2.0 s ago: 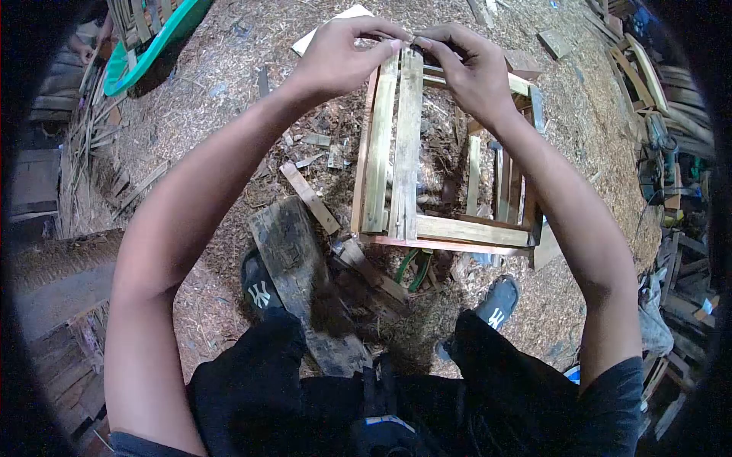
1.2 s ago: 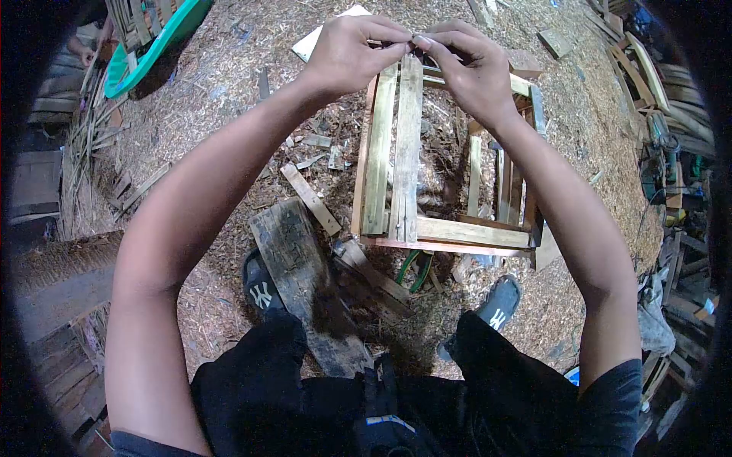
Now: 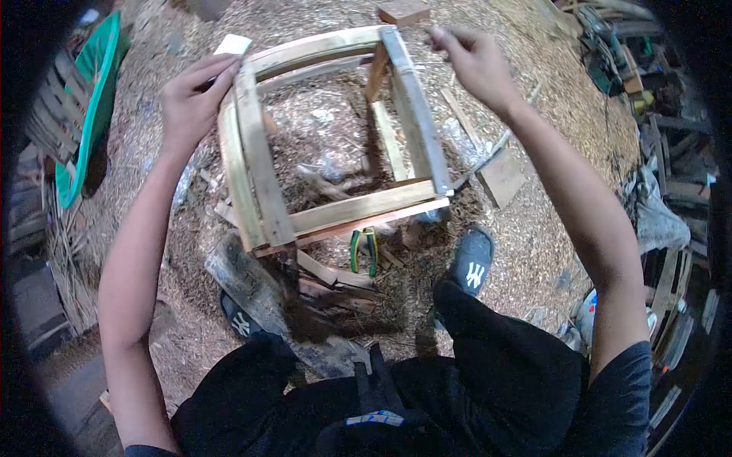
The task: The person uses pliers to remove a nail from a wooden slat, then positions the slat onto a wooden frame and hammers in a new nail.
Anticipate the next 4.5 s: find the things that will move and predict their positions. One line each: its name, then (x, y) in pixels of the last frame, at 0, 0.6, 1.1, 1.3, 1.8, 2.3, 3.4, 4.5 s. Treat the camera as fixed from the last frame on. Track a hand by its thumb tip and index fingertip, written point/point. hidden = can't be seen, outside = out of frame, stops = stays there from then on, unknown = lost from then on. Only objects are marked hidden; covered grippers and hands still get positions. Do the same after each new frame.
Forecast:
hammer with wooden handle: hidden hidden (425, 6) (318, 35) (293, 27) (286, 22) (297, 40) (300, 36)
left hand: (232, 70)/(235, 56) (226, 73)/(231, 58) (234, 69)/(235, 58) (235, 69)/(235, 58) (234, 69)/(234, 58) (234, 70)/(236, 57) (241, 85)/(234, 61) (248, 93)/(234, 65)
right hand: (431, 34)/(426, 32) (416, 143)/(424, 134) (430, 22)/outside (342, 43)/(299, 18) (318, 48)/(268, 30) (309, 43)/(262, 24) (316, 50)/(264, 33) (319, 44)/(271, 26)

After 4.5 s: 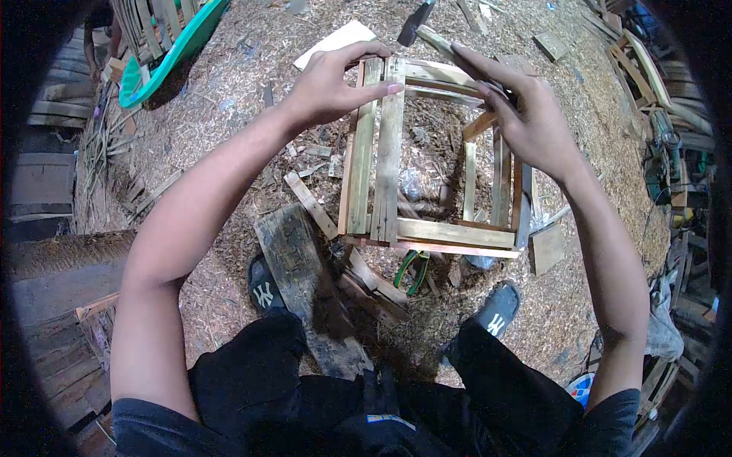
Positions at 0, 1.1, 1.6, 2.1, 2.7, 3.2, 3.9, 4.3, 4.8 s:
hammer with wooden handle: (475, 72) (467, 76) (470, 65) (474, 73) (476, 88) (476, 87) (475, 86) (477, 86) (480, 79)
small metal nail: (397, 55) (397, 55) (397, 55) (397, 55) (407, 66) (409, 60) (403, 58) stops
left hand: (397, 91)/(385, 57) (391, 89)/(383, 57) (391, 90)/(384, 58) (392, 86)/(383, 55) (398, 69)/(400, 59) (402, 60)/(403, 53) (396, 82)/(394, 56) (397, 90)/(396, 50) (394, 90)/(392, 31)
right hand: (484, 87)/(455, 50) (479, 82)/(445, 46) (484, 83)/(454, 42) (484, 96)/(453, 51) (480, 97)/(460, 63) (479, 97)/(459, 62) (480, 97)/(459, 64) (480, 96)/(460, 61) (483, 94)/(463, 57)

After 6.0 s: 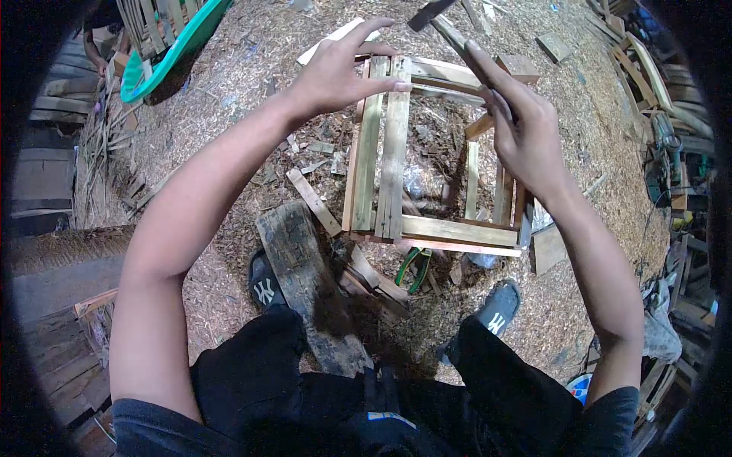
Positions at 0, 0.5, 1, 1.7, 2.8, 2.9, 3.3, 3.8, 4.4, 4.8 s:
hammer with wooden handle: (483, 69) (476, 85) (478, 72) (480, 78) (461, 128) (467, 127) (456, 126) (458, 133) (451, 146) (447, 144)
left hand: (401, 89)/(391, 21) (400, 88)/(395, 29) (399, 88)/(393, 30) (395, 86)/(394, 29) (399, 90)/(395, 38) (400, 88)/(394, 37) (400, 88)/(394, 41) stops
right hand: (486, 97)/(465, 50) (492, 108)/(464, 59) (495, 103)/(464, 56) (487, 84)/(491, 69) (461, 107)/(448, 110) (463, 106)/(449, 109) (454, 104)/(445, 110) (463, 108)/(446, 107) (452, 117)/(435, 113) (449, 115)/(436, 111)

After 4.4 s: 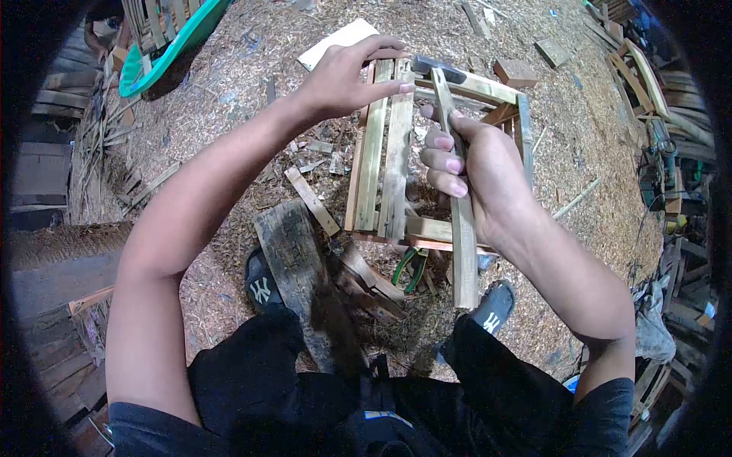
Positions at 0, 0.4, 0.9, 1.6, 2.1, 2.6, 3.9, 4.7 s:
hammer with wooden handle: (454, 149) (450, 146) (476, 109) (465, 107) (481, 99) (481, 85) (457, 144) (453, 144)
right hand: (456, 120)/(440, 116) (453, 118)/(441, 114) (480, 120)/(470, 78) (470, 120)/(454, 72) (493, 107)/(478, 80) (494, 94)/(471, 65) (459, 115)/(449, 89) (450, 109)/(435, 85)

